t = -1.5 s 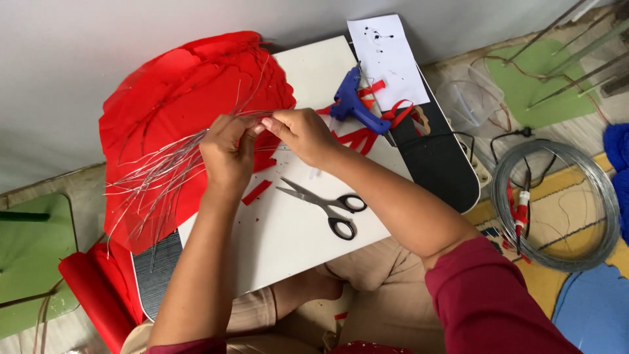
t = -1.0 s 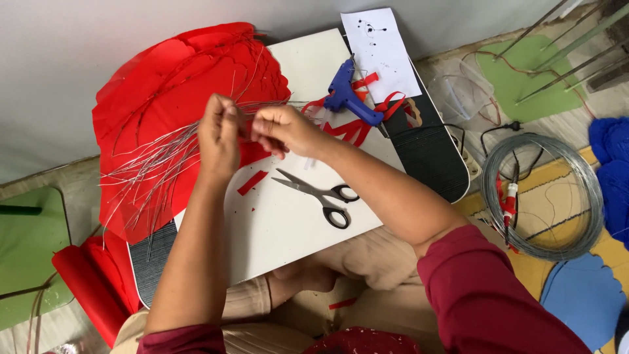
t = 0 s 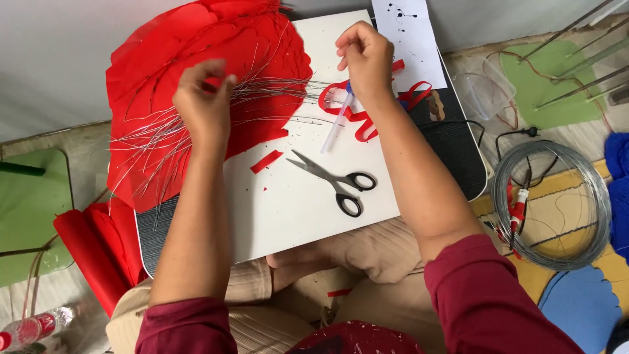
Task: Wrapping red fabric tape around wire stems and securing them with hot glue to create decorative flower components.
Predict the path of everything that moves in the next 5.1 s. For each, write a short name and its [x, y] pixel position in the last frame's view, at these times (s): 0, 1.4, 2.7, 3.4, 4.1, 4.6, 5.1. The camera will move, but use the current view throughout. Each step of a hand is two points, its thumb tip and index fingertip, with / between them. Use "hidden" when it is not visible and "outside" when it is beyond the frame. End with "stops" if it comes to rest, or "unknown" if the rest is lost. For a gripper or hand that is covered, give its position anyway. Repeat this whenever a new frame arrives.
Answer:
blue hot glue gun: [372, 76] [372, 76] hidden [373, 82] [427, 35] [399, 63] [387, 75]
long red fabric strip: [360, 118] [360, 118] [359, 114] [373, 114] [381, 107] [331, 166] [304, 173]
left hand: [231, 78]/[224, 66] [244, 90]/[243, 84] [210, 67]/[205, 61] [300, 108]/[315, 88] [319, 93]/[327, 88] [268, 182]/[276, 176] [245, 203]/[256, 193]
right hand: [356, 49]/[340, 49] [286, 98]/[286, 101] [328, 66]/[322, 67] [372, 51]/[378, 57] [416, 70]/[432, 60] [407, 90]/[410, 78] [321, 129]/[301, 116]

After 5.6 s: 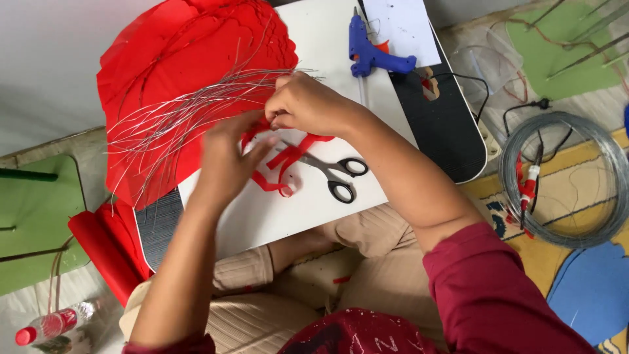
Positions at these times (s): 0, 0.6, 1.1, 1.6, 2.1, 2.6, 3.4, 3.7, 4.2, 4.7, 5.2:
left hand: [278, 139]/[269, 111] [268, 96]/[274, 107] [277, 105]/[273, 78] [262, 94]/[271, 96] [263, 96]/[272, 94] [218, 89]/[226, 87] [221, 77]/[219, 118] [237, 104]/[234, 97] [222, 94]/[222, 95] [218, 86]/[222, 86] [203, 78]/[221, 69]
right hand: [275, 125]/[276, 126] [280, 70]/[271, 61] [292, 76]/[297, 89] [262, 82]/[265, 80] [292, 43]/[295, 50] [373, 115]/[352, 155] [306, 44]/[309, 59] [303, 48]/[309, 60] [300, 54]/[310, 66] [300, 56]/[308, 67] [290, 62]/[293, 59]

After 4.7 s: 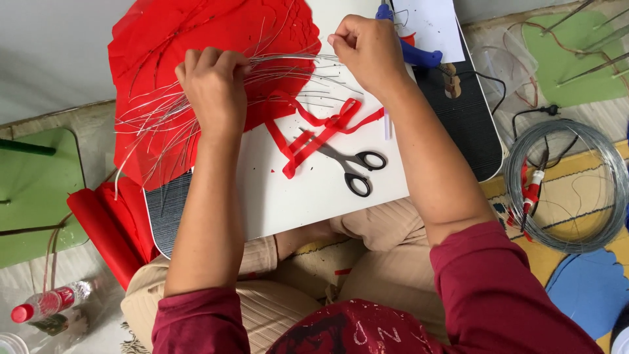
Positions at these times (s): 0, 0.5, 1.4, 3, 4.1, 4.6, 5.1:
blue hot glue gun: [409, 51] [409, 51] [409, 51] [409, 51] [393, 32] outside [319, 1]
single thin metal wire: hidden [287, 45] [362, 161] [343, 173] [275, 127] [270, 121] [261, 116]
left hand: [240, 64]/[246, 63] [230, 53]/[251, 44] [101, 109]/[107, 108] outside [276, 70]/[279, 67] [265, 65]/[264, 53] [259, 59]/[252, 40]
right hand: [330, 37]/[338, 50] [323, 43]/[327, 40] [379, 24]/[374, 40] [366, 36]/[362, 50] [420, 50]/[411, 25] [382, 13]/outside [332, 42]/[312, 47]

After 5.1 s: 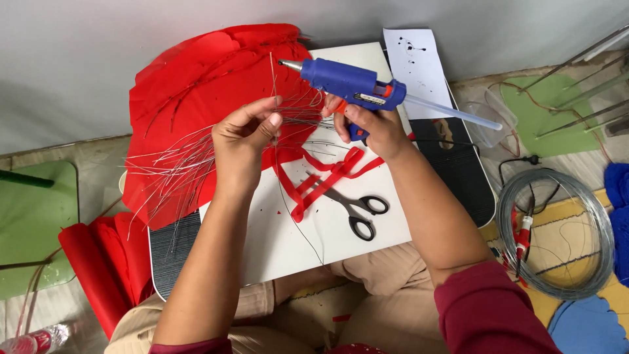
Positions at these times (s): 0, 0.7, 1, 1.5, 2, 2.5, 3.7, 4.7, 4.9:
blue hot glue gun: [352, 85] [351, 85] [350, 86] [350, 88] [353, 87] [347, 91] [354, 91] [356, 82] [404, 50]
right hand: [348, 105]/[329, 108] [348, 105]/[331, 105] [347, 106]/[330, 106] [348, 109]/[332, 106] [349, 107]/[336, 109] [341, 113]/[336, 93] [342, 106]/[341, 120] [349, 103]/[340, 94] [381, 66]/[381, 66]

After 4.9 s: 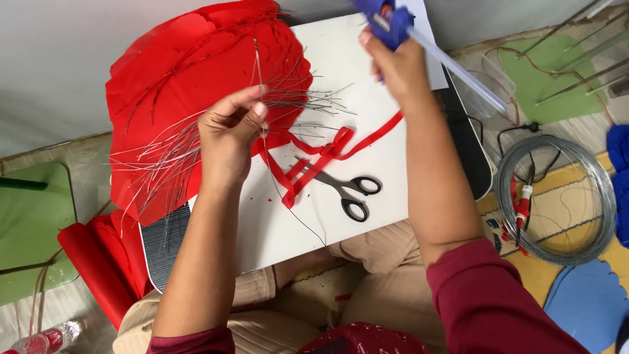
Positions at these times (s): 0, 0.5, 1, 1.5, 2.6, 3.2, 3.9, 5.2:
blue hot glue gun: [384, 17] [393, 62] [395, 71] stops
long red fabric strip: [311, 172] [311, 172] [305, 179] [313, 170] [310, 179] [309, 180] [320, 172] [321, 165]
single thin metal wire: [265, 149] [243, 160] [235, 160] [257, 165] [256, 168] [255, 171] [261, 179] [279, 185]
left hand: [265, 108]/[262, 89] [248, 112]/[255, 101] [239, 95]/[244, 96] [274, 113]/[275, 119] [276, 115]/[285, 113] [274, 113]/[283, 111] [280, 125]/[293, 116] [296, 125]/[305, 122]
right hand: [365, 38]/[365, 38] [385, 86]/[406, 67] [294, 166]/[289, 170] [367, 114]/[367, 114] [312, 166]/[309, 170] [310, 169]/[306, 170] [318, 102]/[319, 103] [313, 91]/[325, 87]

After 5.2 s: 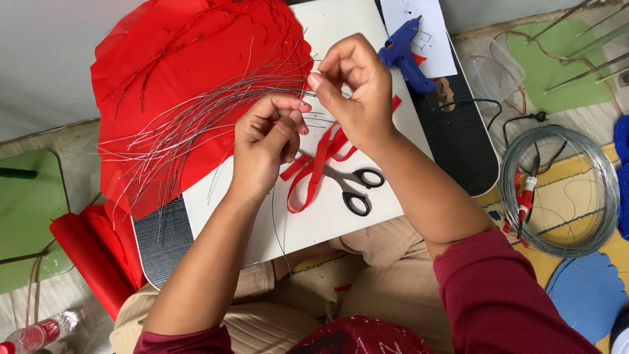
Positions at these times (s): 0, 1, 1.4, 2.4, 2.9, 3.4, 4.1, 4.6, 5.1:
single thin metal wire: [275, 177] [246, 183] [250, 182] [290, 196] [264, 190] [277, 193] [290, 179] [270, 95] [276, 98]
left hand: [293, 113]/[304, 110] [288, 123]/[302, 126] [295, 119]/[304, 126] [313, 128]/[310, 111] [301, 126]/[306, 128] [304, 117]/[297, 101] [264, 98]/[260, 89] [247, 87]/[243, 87] [251, 88]/[248, 92]
right hand: [312, 75]/[325, 71] [313, 83]/[316, 73] [326, 100]/[309, 74] [309, 101]/[318, 108] [310, 104]/[310, 107] [308, 115]/[304, 116] [303, 80]/[315, 91] [283, 100]/[278, 115] [295, 105]/[285, 98]

